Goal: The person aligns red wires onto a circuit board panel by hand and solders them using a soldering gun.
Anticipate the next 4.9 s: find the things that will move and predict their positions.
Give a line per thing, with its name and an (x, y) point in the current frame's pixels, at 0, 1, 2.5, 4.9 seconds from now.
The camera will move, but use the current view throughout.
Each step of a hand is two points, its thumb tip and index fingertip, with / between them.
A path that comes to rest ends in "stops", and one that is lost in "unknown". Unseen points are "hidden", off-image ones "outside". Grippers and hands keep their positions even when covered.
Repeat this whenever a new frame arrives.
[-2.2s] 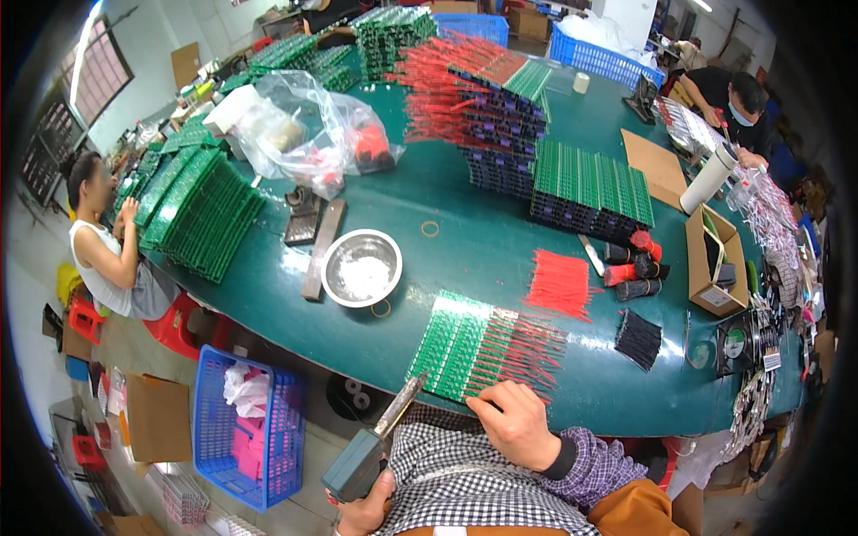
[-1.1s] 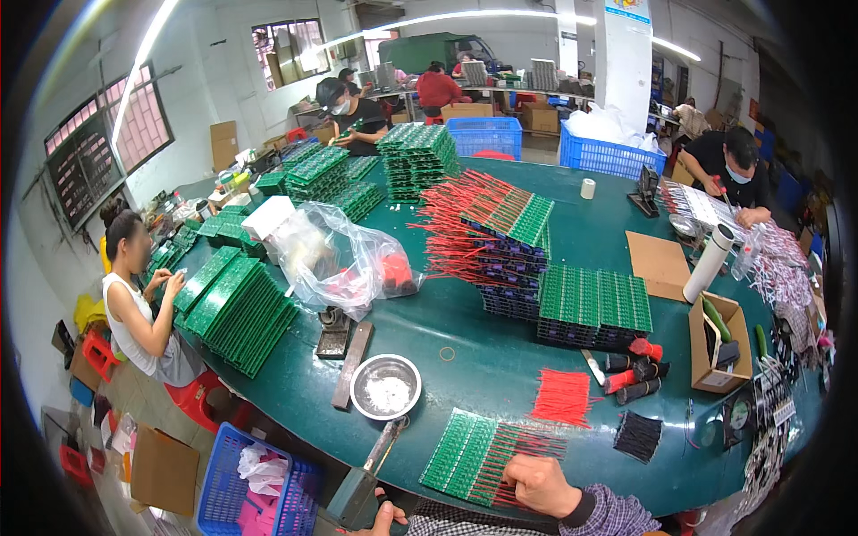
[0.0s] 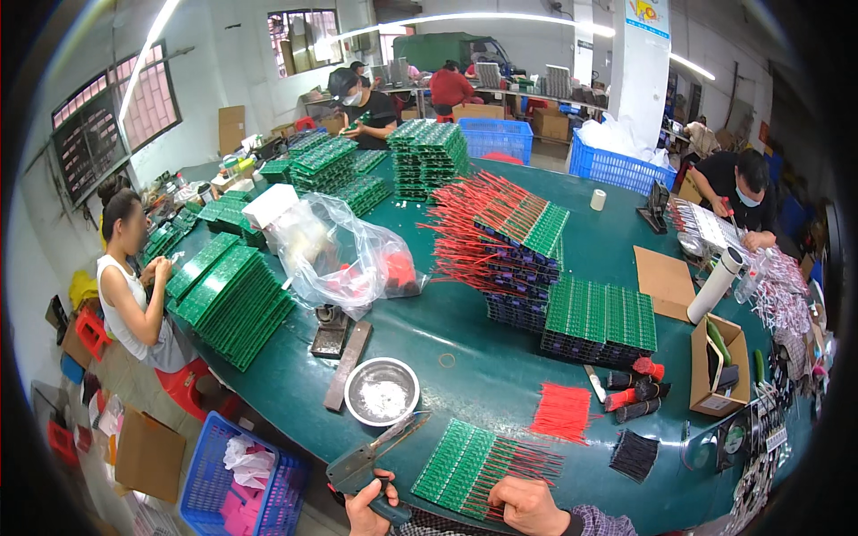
right hand: (507, 499)/(498, 503) (528, 476)/(512, 471) (507, 488)/(494, 484) unknown

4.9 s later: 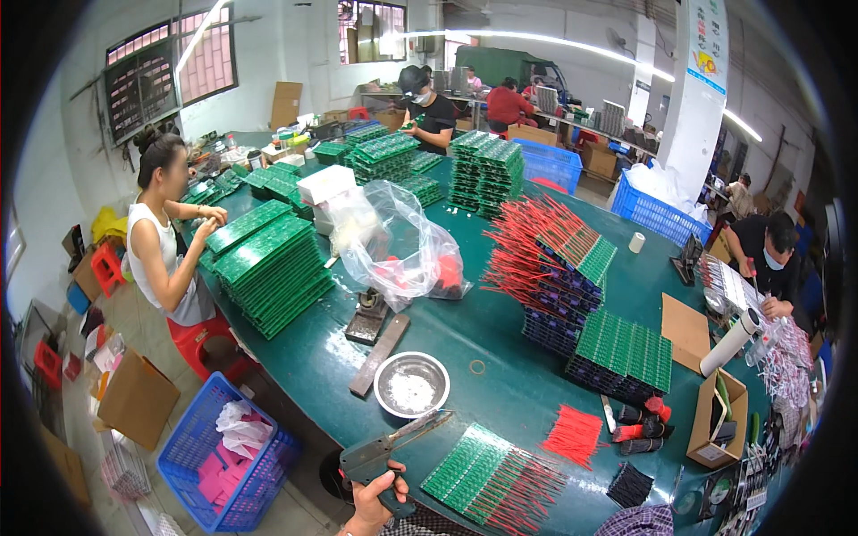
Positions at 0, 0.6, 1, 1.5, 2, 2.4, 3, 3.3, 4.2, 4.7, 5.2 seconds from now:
dark green soldering gun: (369, 458) (376, 458) (371, 454) (362, 442) (354, 454) (357, 463) (346, 458) (342, 459) (354, 473) (381, 492) (389, 489)
small bunch of red wires: hidden hidden hidden hidden hidden hidden (569, 419) (565, 418) (498, 439) (490, 444) (490, 445)
left hand: (386, 473)/(392, 464) (392, 470)/(399, 462) (390, 469)/(396, 462) (373, 460)/(379, 451) (370, 472)/(375, 458) (374, 481)/(379, 466) (360, 478)/(370, 467) (358, 480)/(367, 468) (374, 492)/(373, 470) (392, 509)/(388, 486) (403, 505)/(401, 489)

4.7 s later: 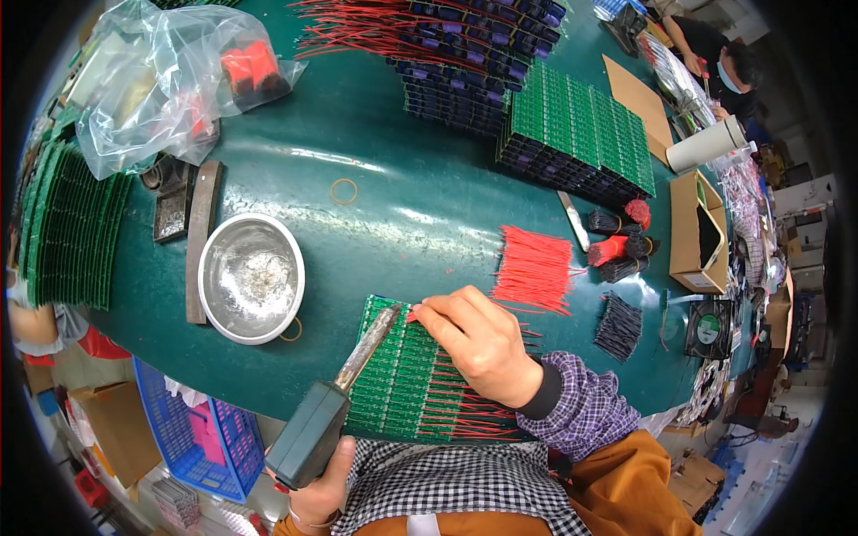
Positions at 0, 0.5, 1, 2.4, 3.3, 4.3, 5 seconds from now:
dark green soldering gun: (311, 429) (317, 425) (323, 424) (317, 433) (288, 450) (320, 443) (322, 440)
small bunch of red wires: (414, 315) (414, 315) (412, 316) (412, 326) (408, 325) (409, 334) (408, 333)
left hand: (337, 442)/(315, 418) (344, 436)/(330, 417) (352, 438)/(334, 423) (343, 445)/(326, 422) (320, 454)/(296, 431) (350, 455)/(331, 435) (347, 451)/(334, 436)
right hand: (438, 334)/(421, 307) (436, 334)/(421, 308) (436, 334)/(421, 308) (433, 343)/(422, 319) (431, 344)/(420, 319) (430, 351)/(420, 330) (430, 352)/(418, 328)

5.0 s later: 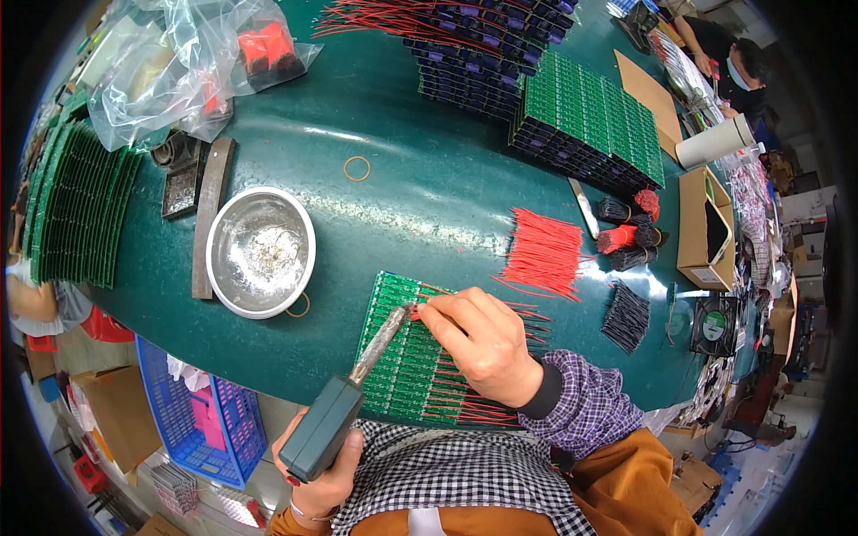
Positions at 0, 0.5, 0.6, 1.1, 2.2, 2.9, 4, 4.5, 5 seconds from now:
dark green soldering gun: (324, 422) (315, 430) (313, 430) (320, 430) (308, 437) (323, 435) (310, 439) (319, 442) (325, 439)
small bunch of red wires: (417, 312) (417, 311) (420, 314) (416, 323) (417, 324) (414, 334) stops
left hand: (349, 434)/(336, 418) (342, 438)/(323, 413) (341, 439)/(322, 413) (351, 440)/(334, 423) (336, 443)/(319, 420) (351, 447)/(335, 430) (343, 448)/(330, 437) (347, 452)/(332, 438) (352, 451)/(337, 438)
right hand: (438, 333)/(427, 307) (437, 329)/(428, 307) (439, 328)/(431, 307) (438, 340)/(428, 316) (438, 338)/(428, 316) (436, 350)/(424, 327) (436, 349)/(423, 328) (434, 356)/(423, 334) (435, 357)/(423, 335)

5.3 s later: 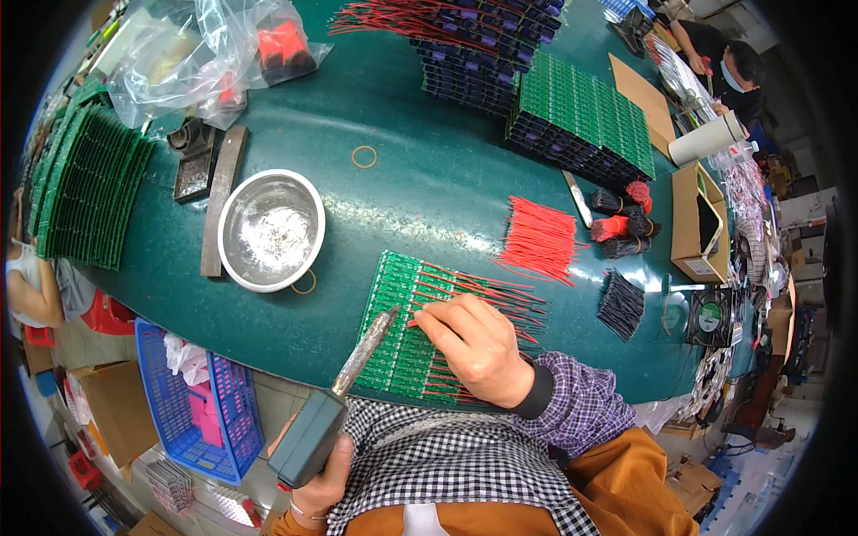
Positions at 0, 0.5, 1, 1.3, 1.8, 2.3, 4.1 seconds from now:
right hand: (434, 338)/(423, 312) (435, 341)/(424, 317) (433, 345)/(419, 322) (432, 343)/(419, 320) (433, 344)/(417, 320) (430, 341)/(417, 321) (430, 352)/(418, 332)

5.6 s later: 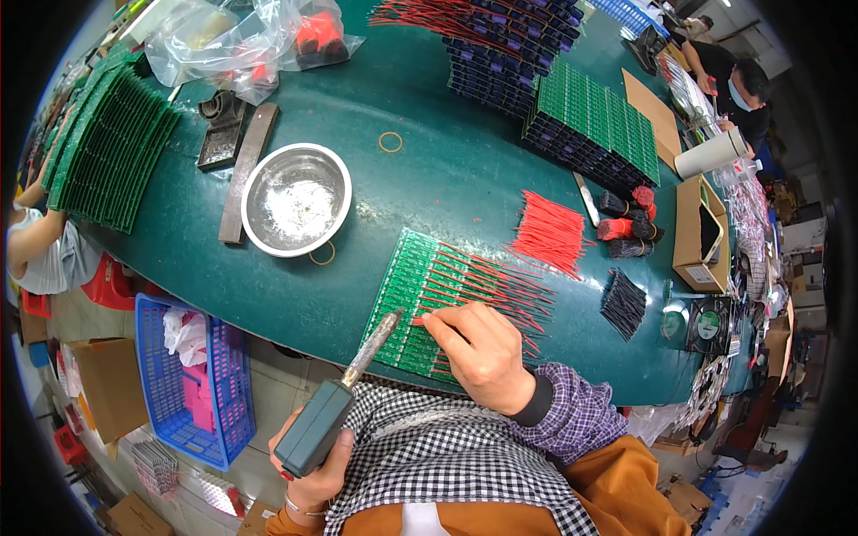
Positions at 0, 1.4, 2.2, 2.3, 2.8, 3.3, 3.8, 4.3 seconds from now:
small bunch of red wires: (418, 320) (418, 321) (415, 327) (415, 326) (414, 326) (414, 326) (415, 326) (411, 337)
right hand: (441, 335)/(429, 317) (441, 339)/(432, 317) (434, 338)/(426, 326) (434, 339)/(425, 326) (436, 340)/(424, 325) (436, 339)/(424, 326) (436, 340)/(425, 327) (432, 354)/(422, 335)

